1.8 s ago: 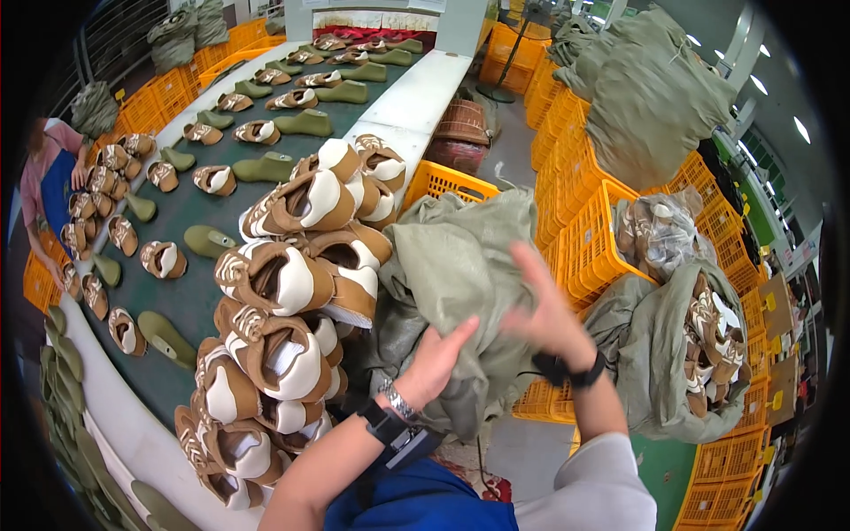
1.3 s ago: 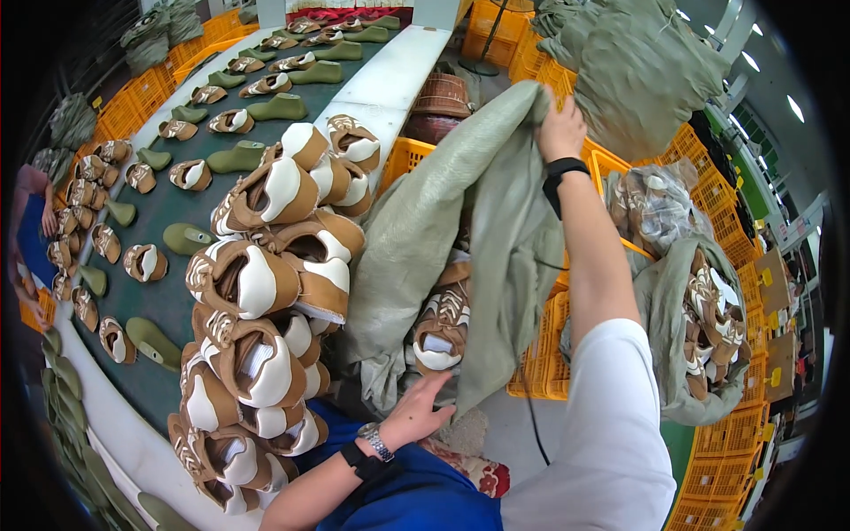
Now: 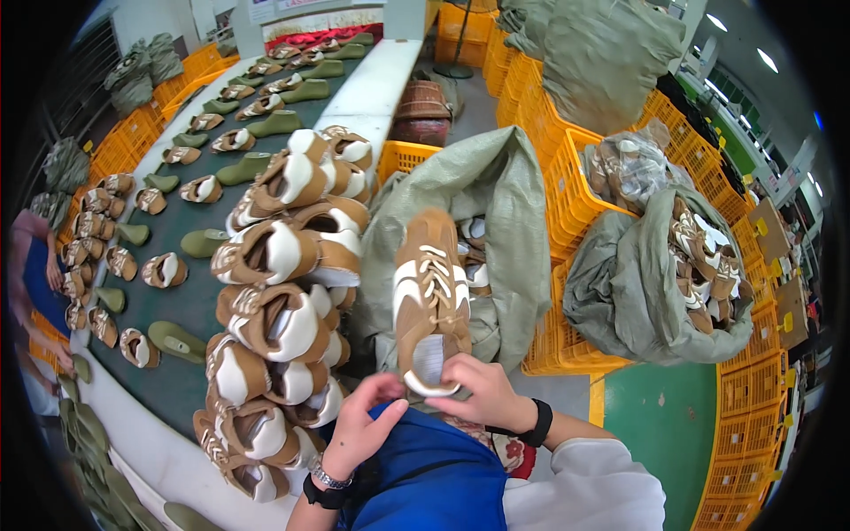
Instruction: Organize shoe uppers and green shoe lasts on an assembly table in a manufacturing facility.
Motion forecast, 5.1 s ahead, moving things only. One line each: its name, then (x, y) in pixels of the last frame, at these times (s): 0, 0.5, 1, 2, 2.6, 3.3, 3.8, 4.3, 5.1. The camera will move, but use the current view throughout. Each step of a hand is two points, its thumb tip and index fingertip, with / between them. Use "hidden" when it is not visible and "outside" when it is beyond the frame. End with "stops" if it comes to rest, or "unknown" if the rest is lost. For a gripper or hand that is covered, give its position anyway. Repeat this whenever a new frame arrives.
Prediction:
brown and white shoe upper: (430, 303) (189, 482) (214, 529) outside (188, 519) (145, 502) (137, 464) (104, 438) (104, 438)
green shoe last: hidden outside outside outside outside outside outside outside (170, 395)
left hand: (404, 408)/(396, 377) (251, 512)/(198, 498) outside/(178, 515) outside outside/(218, 506) (212, 521)/outside (153, 485)/(155, 464) outside (181, 399)/(166, 390)
right hand: (435, 393)/(449, 376) (275, 486)/(211, 459) (249, 524)/outside (219, 465)/(224, 484) (249, 526)/(235, 514) (272, 498)/(252, 490) (314, 470)/(299, 462) (308, 482)/(295, 474) (332, 455)/(321, 447)

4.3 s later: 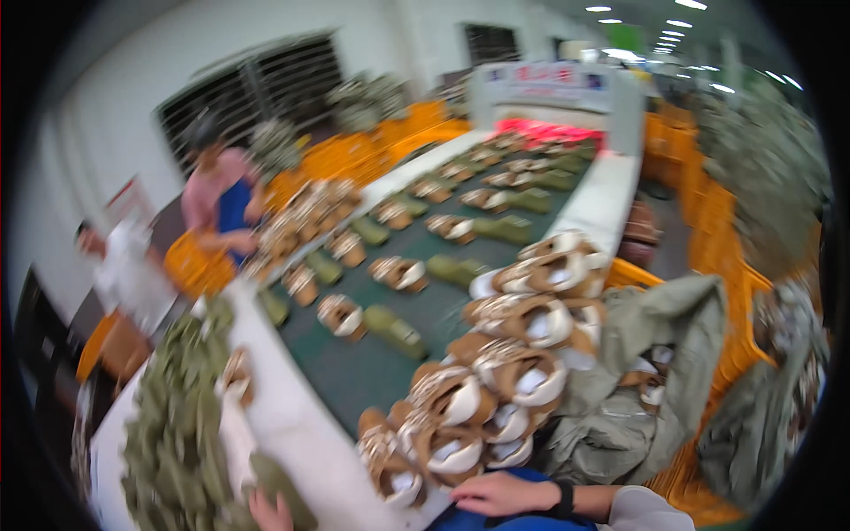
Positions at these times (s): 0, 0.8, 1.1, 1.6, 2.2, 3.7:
green shoe last: (280, 489) (344, 386) (341, 385) (360, 381) stops
brown and white shoe upper: hidden hidden hidden (636, 376) (639, 370) (280, 448)
left hand: (282, 496)/(262, 483) (348, 395)/(336, 380) (351, 393)/(332, 384) (323, 440)/(316, 423) (370, 476)/(361, 453) (273, 497)/(295, 475)
right hand: (465, 507)/(456, 497) (500, 494)/(493, 485) (537, 478)/(533, 470) (642, 388)/(644, 385) (648, 362)/(658, 363) (617, 367)/(601, 359)

